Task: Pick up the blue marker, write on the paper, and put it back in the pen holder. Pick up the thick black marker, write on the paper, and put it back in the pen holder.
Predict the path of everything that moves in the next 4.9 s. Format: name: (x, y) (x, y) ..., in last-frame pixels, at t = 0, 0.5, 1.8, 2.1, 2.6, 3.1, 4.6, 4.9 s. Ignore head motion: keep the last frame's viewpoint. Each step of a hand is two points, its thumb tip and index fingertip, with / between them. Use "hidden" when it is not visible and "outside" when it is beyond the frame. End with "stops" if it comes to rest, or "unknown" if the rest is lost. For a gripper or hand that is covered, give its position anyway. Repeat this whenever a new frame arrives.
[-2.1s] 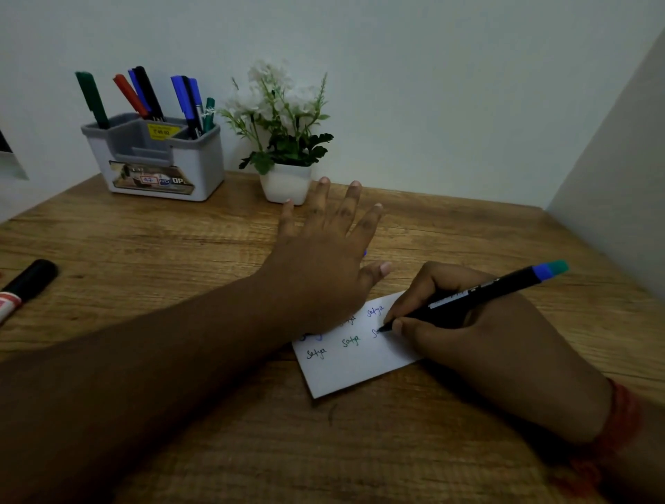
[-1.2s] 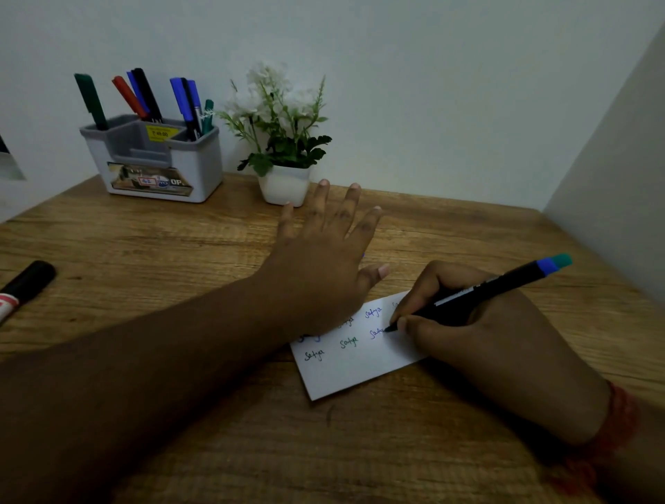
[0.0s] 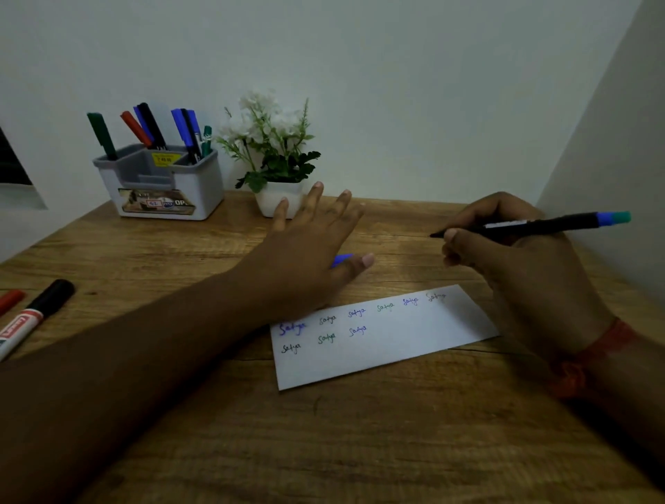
blue marker with black barrel: (532, 227) (499, 252) (466, 264) (464, 263) (457, 222) (277, 169) hidden hidden
blue marker cap: (342, 260) (338, 261) (390, 262) (389, 263) (399, 242) (270, 221) hidden hidden
thick black marker with white barrel: (23, 326) (23, 326) (23, 326) (23, 326) (23, 326) (23, 326) (23, 326) (34, 352)
left hand: (372, 254)/(364, 199) (345, 261)/(343, 255) (383, 261)/(390, 254) (383, 262)/(390, 254) (365, 243)/(359, 161) (170, 194)/(150, 118) (58, 275)/(95, 255) (39, 298)/(78, 289)
right hand: (450, 235)/(452, 231) (436, 248)/(431, 238) (415, 271)/(422, 260) (412, 265)/(419, 264) (430, 231)/(422, 224) (265, 189)/(264, 186) (145, 99)/(125, 79) (136, 169)/(120, 150)

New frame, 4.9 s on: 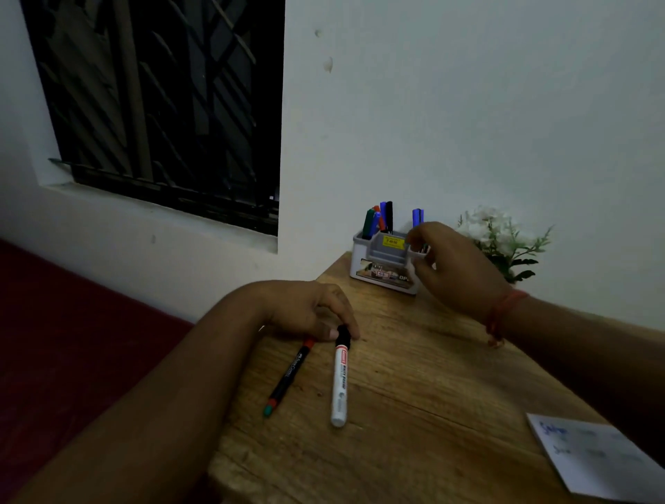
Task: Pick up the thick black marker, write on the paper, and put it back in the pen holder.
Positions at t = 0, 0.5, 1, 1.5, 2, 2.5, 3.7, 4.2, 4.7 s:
thick black marker with white barrel: (341, 376) (386, 357) (593, 369) outside outside outside outside outside outside
black marker cap: (343, 336) (360, 318) (534, 321) (612, 374) (601, 376) (566, 372) hidden hidden hidden
left hand: (337, 335)/(361, 336) (355, 317)/(376, 319) (527, 323)/(551, 323) (623, 353)/(618, 390) (616, 351)/(585, 385) (579, 379)/(572, 364) (645, 415)/(625, 352) unknown
right hand: (416, 258)/(408, 244) (512, 342)/(506, 319) (617, 406)/(615, 353) (659, 384)/(661, 397) outside outside outside outside outside

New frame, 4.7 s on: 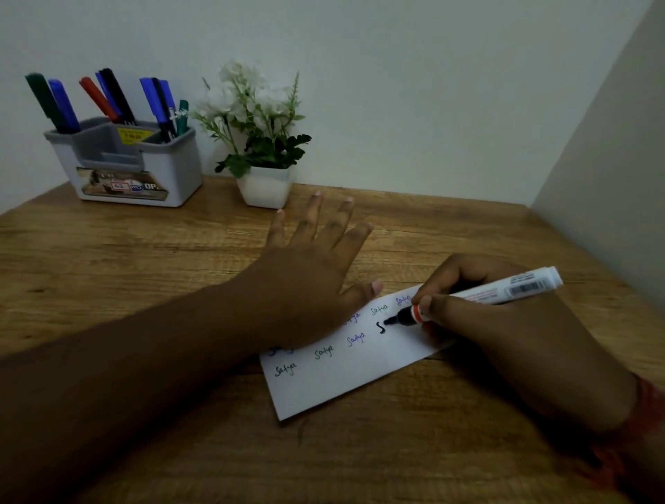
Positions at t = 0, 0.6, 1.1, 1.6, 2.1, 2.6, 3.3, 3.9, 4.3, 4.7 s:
thick black marker with white barrel: (478, 296) (483, 295) (493, 289) (507, 277) (529, 250) (525, 255) (501, 257) (482, 257) (485, 257) (496, 224)
black marker cap: hidden hidden hidden hidden hidden (328, 251) (376, 245) (390, 249) (395, 250) (416, 207)
left hand: (383, 279)/(374, 216) (380, 279)/(372, 216) (383, 277)/(375, 212) (382, 277)/(375, 213) (386, 271)/(381, 207) (334, 254)/(335, 236) (378, 257)/(392, 234) (380, 259)/(402, 241) (384, 257)/(399, 240) (382, 234)/(380, 151)
right hand: (417, 300)/(419, 311) (422, 302)/(425, 311) (435, 300)/(436, 307) (444, 283)/(449, 293) (463, 243)/(466, 250) (457, 243)/(460, 251) (462, 258)/(439, 243) (449, 261)/(440, 252) (449, 262)/(444, 260) (457, 235)/(448, 217)

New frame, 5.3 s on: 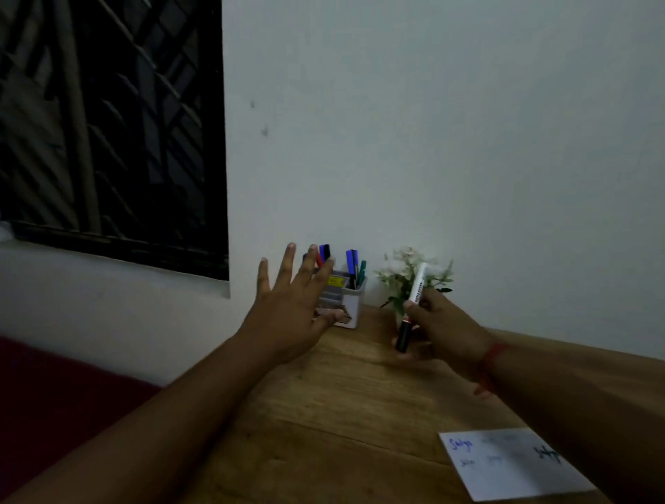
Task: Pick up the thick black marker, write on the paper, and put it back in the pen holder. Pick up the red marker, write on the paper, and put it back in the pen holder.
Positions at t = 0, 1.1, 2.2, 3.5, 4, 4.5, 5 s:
thick black marker with white barrel: (412, 307) hidden (304, 261) stops
black marker cap: (403, 337) hidden (304, 258) stops
red marker with black barrel: (310, 373) (310, 373) (284, 376) (581, 399) (616, 397) (618, 387) (664, 423)
red marker cap: (248, 374) (248, 374) (294, 339) (517, 373) (487, 375) (482, 375) hidden
left hand: (343, 307)/(329, 253) (275, 325)/(262, 299) (300, 310)/(302, 330) (503, 350)/(518, 372) (474, 369)/(476, 366) (507, 369)/(494, 314) (533, 393)/(522, 331)
right hand: (404, 305)/(402, 297) (325, 249)/(315, 234) (474, 421)/(461, 405) (541, 383)/(548, 394) (573, 380)/(577, 382) (570, 368)/(552, 362) (594, 424)/(593, 424)

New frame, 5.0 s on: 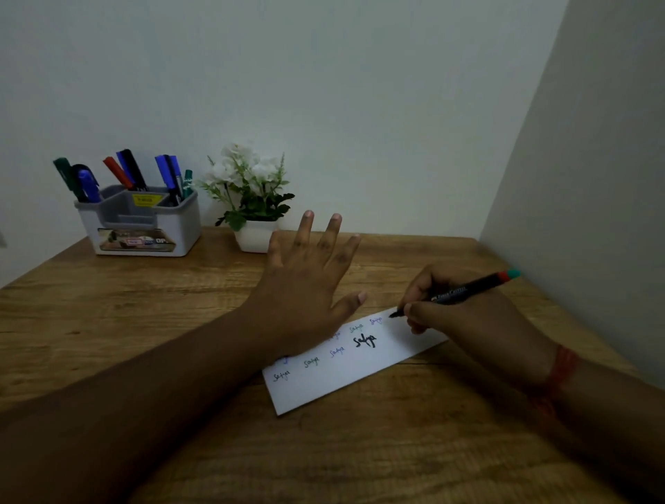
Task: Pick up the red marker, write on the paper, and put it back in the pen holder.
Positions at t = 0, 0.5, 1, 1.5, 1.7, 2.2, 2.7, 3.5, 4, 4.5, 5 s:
red marker with black barrel: (457, 293) (451, 306) (452, 304) (456, 304) (454, 303) (459, 301) (464, 296) (470, 291) (457, 291) (455, 295) (447, 298)
red marker cap: hidden hidden hidden hidden hidden hidden hidden (324, 282) (348, 281) (362, 286) (375, 294)
left hand: (363, 290)/(356, 228) (365, 299)/(359, 242) (362, 299)/(357, 242) (363, 300)/(359, 243) (362, 299)/(358, 243) (363, 300)/(357, 244) (364, 302)/(359, 245) (331, 284)/(332, 250) (340, 280)/(348, 272) (355, 287)/(361, 278) (368, 293)/(374, 288)
right hand: (409, 307)/(408, 308) (402, 318)/(403, 323) (403, 318)/(405, 320) (408, 319)/(410, 324) (405, 318)/(409, 321) (413, 317)/(414, 322) (418, 310)/(417, 314) (416, 291)/(416, 283) (417, 290)/(404, 277) (414, 296)/(403, 284) (407, 302)/(408, 292)

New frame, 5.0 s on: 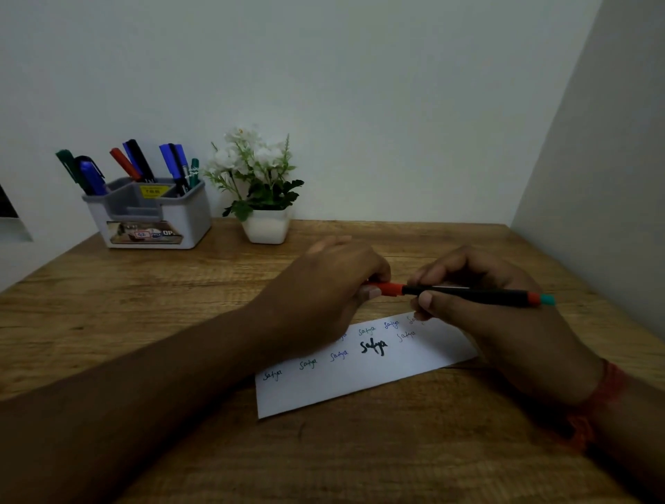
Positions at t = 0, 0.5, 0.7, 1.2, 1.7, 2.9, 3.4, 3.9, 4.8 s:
red marker with black barrel: (470, 295) (470, 285) (465, 254) (278, 220) (105, 149) hidden (88, 181) stops
red marker cap: (386, 289) (401, 286) (429, 298) (300, 269) hidden hidden (84, 176) stops
white paper strip: (361, 361) (361, 361) (361, 361) (361, 361) (361, 361) (361, 361) (357, 345) (352, 338) (352, 340)
left hand: (380, 287)/(386, 282) (395, 284)/(402, 279) (393, 276)/(389, 226) (205, 251)/(188, 177) (116, 250)/(83, 187) (180, 286)/(173, 211) (298, 387)/(312, 308) (287, 351)/(303, 299) (281, 349)/(293, 294)
right hand: (423, 299)/(424, 287) (420, 284)/(422, 284) (453, 245)/(429, 261) (287, 243)/(285, 240) (137, 138)/(154, 143) (246, 249)/(234, 229) (425, 367)/(398, 295) (424, 360)/(400, 298) (422, 364)/(402, 298)

